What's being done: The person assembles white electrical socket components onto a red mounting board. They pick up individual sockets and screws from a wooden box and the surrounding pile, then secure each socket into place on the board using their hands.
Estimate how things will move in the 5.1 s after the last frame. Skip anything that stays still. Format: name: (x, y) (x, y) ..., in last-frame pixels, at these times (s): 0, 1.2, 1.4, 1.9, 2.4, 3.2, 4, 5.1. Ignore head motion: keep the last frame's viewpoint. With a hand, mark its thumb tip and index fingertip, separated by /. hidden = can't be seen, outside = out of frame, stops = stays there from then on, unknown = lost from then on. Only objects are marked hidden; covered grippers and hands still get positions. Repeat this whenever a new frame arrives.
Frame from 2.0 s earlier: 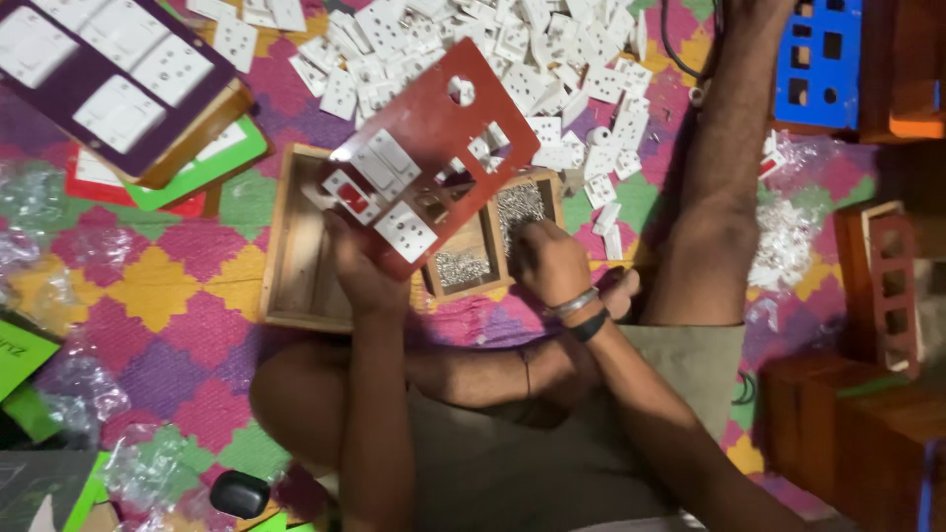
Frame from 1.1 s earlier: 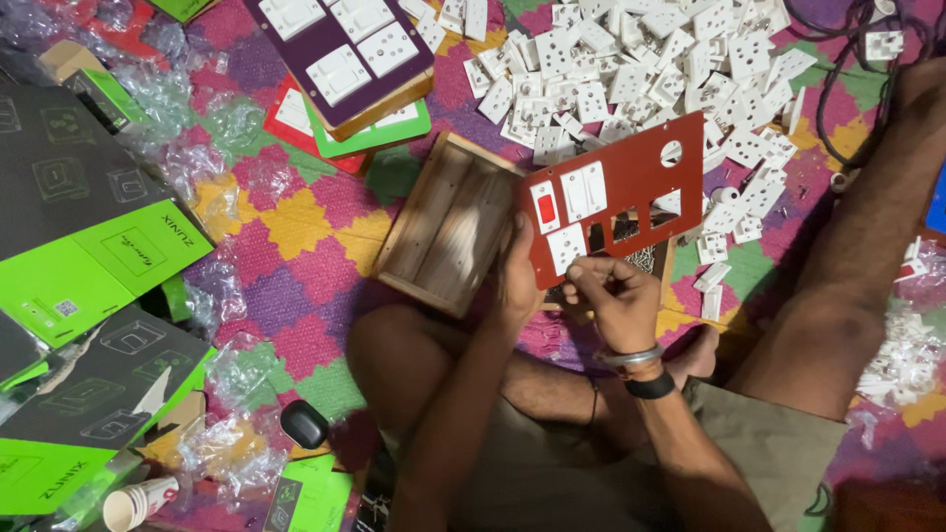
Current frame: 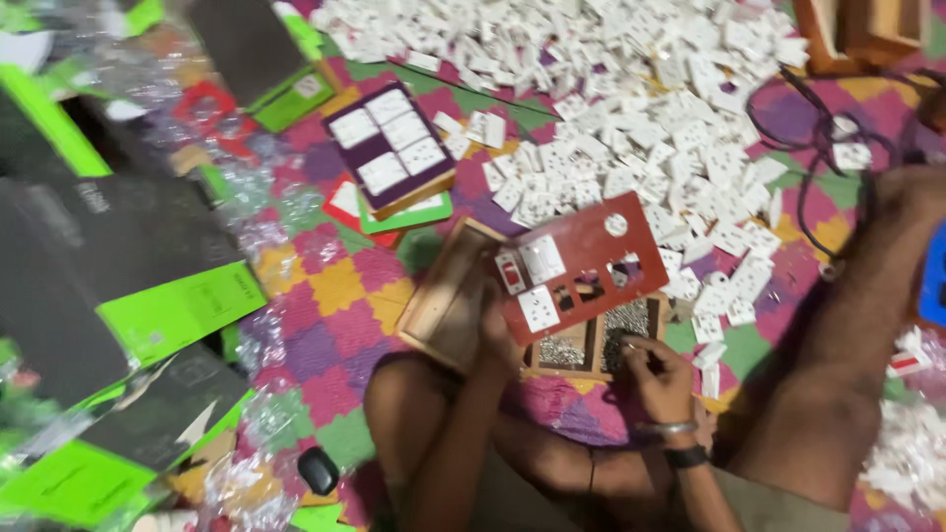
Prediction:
red mounting board: (576, 266) (605, 329) (602, 331) (615, 333) (598, 309) (622, 319) (510, 259) (538, 247)
left hand: (485, 291)/(514, 275) (546, 313)/(563, 300) (519, 348)/(536, 332) (540, 344)/(557, 339) (506, 339)/(543, 321) (572, 367)/(575, 341) (487, 329)/(474, 307) (506, 334)/(499, 315)
right hand: (630, 354)/(637, 340) (820, 224)/(825, 218) (615, 364)/(609, 358) (588, 361)/(592, 357) (614, 359)/(624, 368) (641, 329)/(628, 307) (603, 340)/(603, 330) (567, 350)/(563, 352)

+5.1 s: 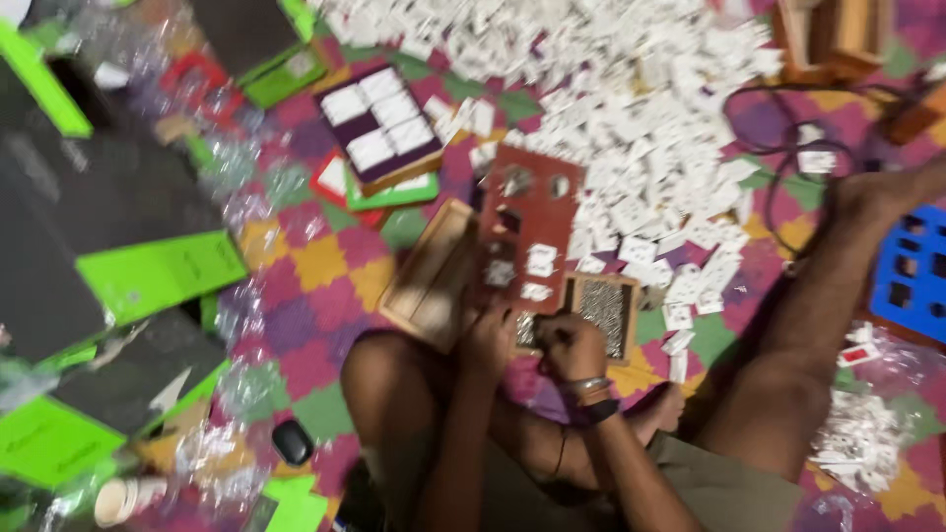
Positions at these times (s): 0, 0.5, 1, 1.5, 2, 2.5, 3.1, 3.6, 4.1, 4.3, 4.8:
red mounting board: (526, 229) (545, 231) (554, 232) (552, 235) (548, 235) (485, 212) (517, 225) (605, 254) stops
left hand: (487, 311)/(483, 293) (506, 307)/(500, 287) (521, 313)/(511, 286) (518, 315)/(506, 289) (515, 314)/(502, 287) (481, 292)/(455, 264) (487, 298)/(480, 278) (549, 321)/(548, 293) stops
right hand: (546, 332)/(542, 334) (559, 304)/(561, 298) (548, 295)/(548, 294) (538, 306)/(546, 298) (530, 321)/(538, 294) (550, 317)/(552, 312) (544, 327)/(545, 324) (566, 293)/(564, 284) (563, 298)/(562, 288) (564, 297)/(564, 287) (554, 295)/(564, 295)

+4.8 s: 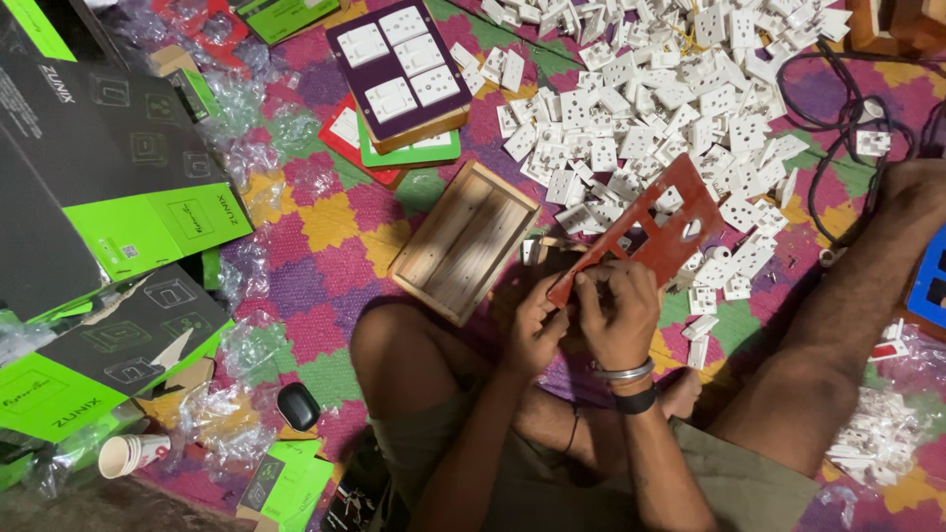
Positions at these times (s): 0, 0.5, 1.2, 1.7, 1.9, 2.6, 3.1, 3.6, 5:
red mounting board: (639, 236) (637, 237) (663, 272) (742, 309) (853, 320) (836, 307) (812, 304) (793, 299) (784, 264)
left hand: (569, 310)/(572, 271) (578, 312)/(577, 276) (574, 325)/(568, 288) (643, 360)/(642, 328) (612, 410)/(583, 375) (428, 399)/(383, 352) (370, 370)/(296, 325) (419, 343)/(353, 309) (441, 309)/(391, 273)
right hand: (582, 276)/(593, 277) (605, 259)/(615, 265) (680, 289)/(691, 290) (796, 331)/(783, 357) (904, 356)/(877, 341) (863, 330)/(843, 323) (830, 317)/(816, 308) (809, 317)/(799, 307) (789, 301)/(766, 300)

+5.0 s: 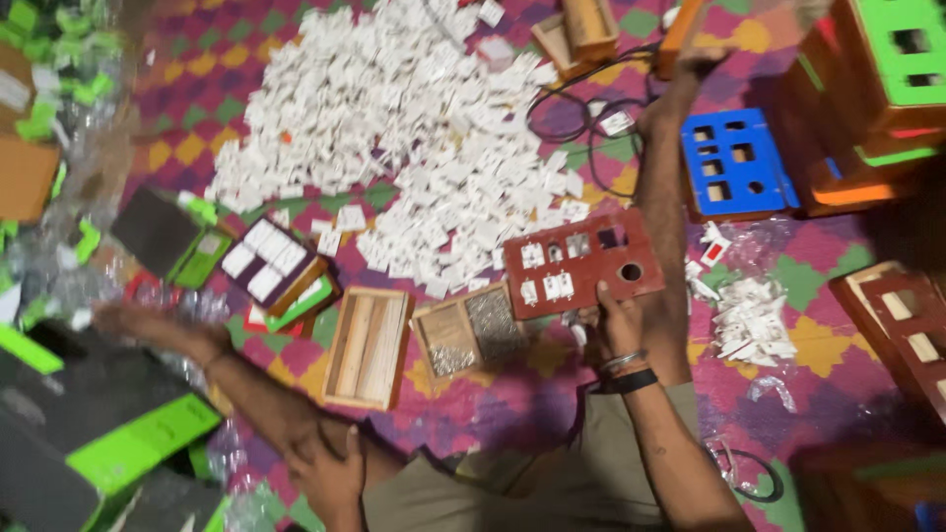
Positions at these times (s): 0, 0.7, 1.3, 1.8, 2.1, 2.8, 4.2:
red mounting board: (582, 263) (568, 286) (572, 268) (550, 277) (547, 308) (492, 350) (435, 347)
left hand: (355, 428)/(307, 419) (343, 420)/(306, 422) (319, 455)/(291, 475) (324, 452)/(297, 469) (414, 429)/(387, 415) (423, 386)/(436, 367) (375, 400)/(405, 367)
right hand: (602, 286)/(592, 294) (594, 299)/(585, 307) (593, 294)/(588, 305) (576, 304)/(570, 305) (572, 318)/(570, 323) (552, 324)/(551, 326) (578, 350)/(590, 319)

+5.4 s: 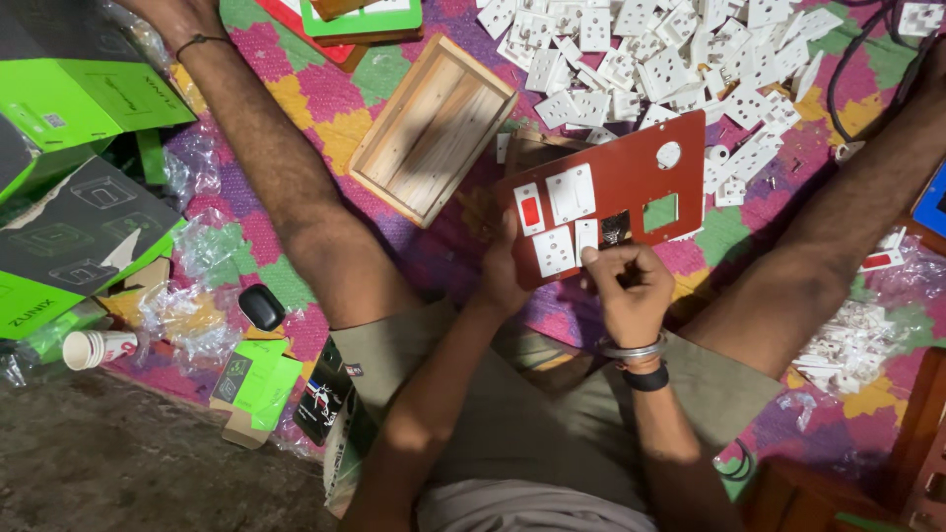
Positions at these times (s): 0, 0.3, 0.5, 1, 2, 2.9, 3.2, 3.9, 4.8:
red mounting board: (606, 197) (601, 201) (603, 197) (508, 137) (558, 159) (564, 160) (564, 165) (496, 122) (536, 147)
narrow white switch: (587, 239) (581, 241) (583, 235) (506, 189) (550, 201) (554, 204) (550, 210) (494, 179) (530, 188)
left hand: (505, 213)/(551, 201) (500, 210)/(551, 201) (497, 210)/(548, 197) (403, 184)/(450, 151) (468, 181)/(502, 163) (465, 192)/(494, 166) (460, 189)/(497, 167) (394, 179)/(433, 142) (443, 177)/(478, 151)
right hand: (589, 250)/(599, 254) (590, 250)/(601, 244) (585, 245)/(594, 240) (591, 213)/(598, 195) (578, 239)/(569, 224) (568, 229)/(576, 233) (563, 230)/(570, 224) (582, 207)/(592, 199) (602, 197)/(606, 201)

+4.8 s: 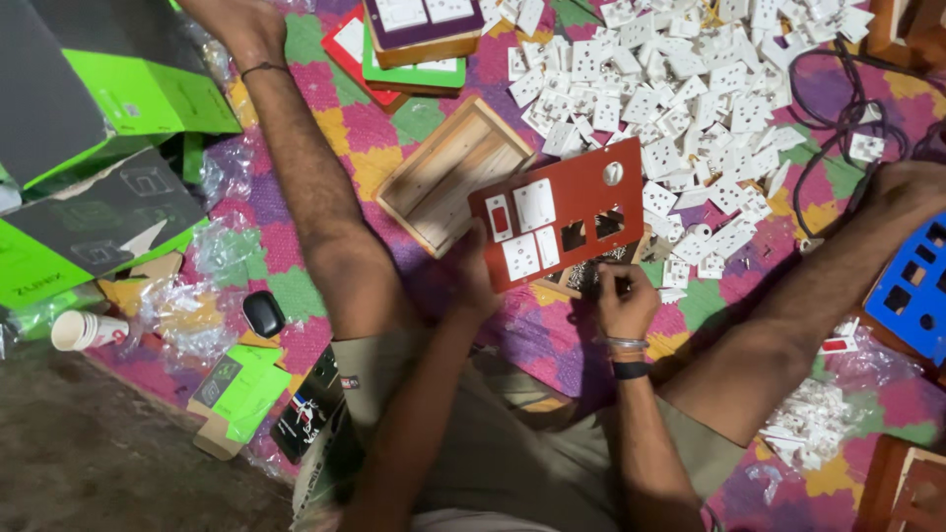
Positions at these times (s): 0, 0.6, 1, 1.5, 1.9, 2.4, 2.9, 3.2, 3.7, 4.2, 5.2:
red mounting board: (559, 213) (586, 239) (598, 242) (604, 246) (599, 246) (609, 224) (626, 240) (596, 223) (484, 162) (518, 166) (561, 195)
narrow white switch: (548, 247) (567, 267) (573, 271) (578, 274) (572, 277) (586, 254) (605, 273) (573, 244) (450, 188) (487, 190) (534, 216)
left hand: (474, 224)/(506, 208) (507, 237)/(545, 236) (514, 242)/(539, 234) (522, 249)/(547, 241) (515, 252)/(542, 244) (533, 262)/(535, 244) (581, 307)/(606, 264) (545, 287)/(557, 243) (438, 239)/(456, 218) (469, 239)/(481, 208) (509, 261)/(521, 221)
right hand: (608, 267)/(610, 271) (581, 266)/(576, 255) (585, 264)/(583, 260) (584, 262)/(592, 265) (581, 264)/(594, 283) (651, 254)/(650, 253) (670, 238)/(661, 233) (604, 178)/(609, 193) (547, 258)/(551, 255) (543, 261)/(541, 254) (554, 229)/(553, 228)

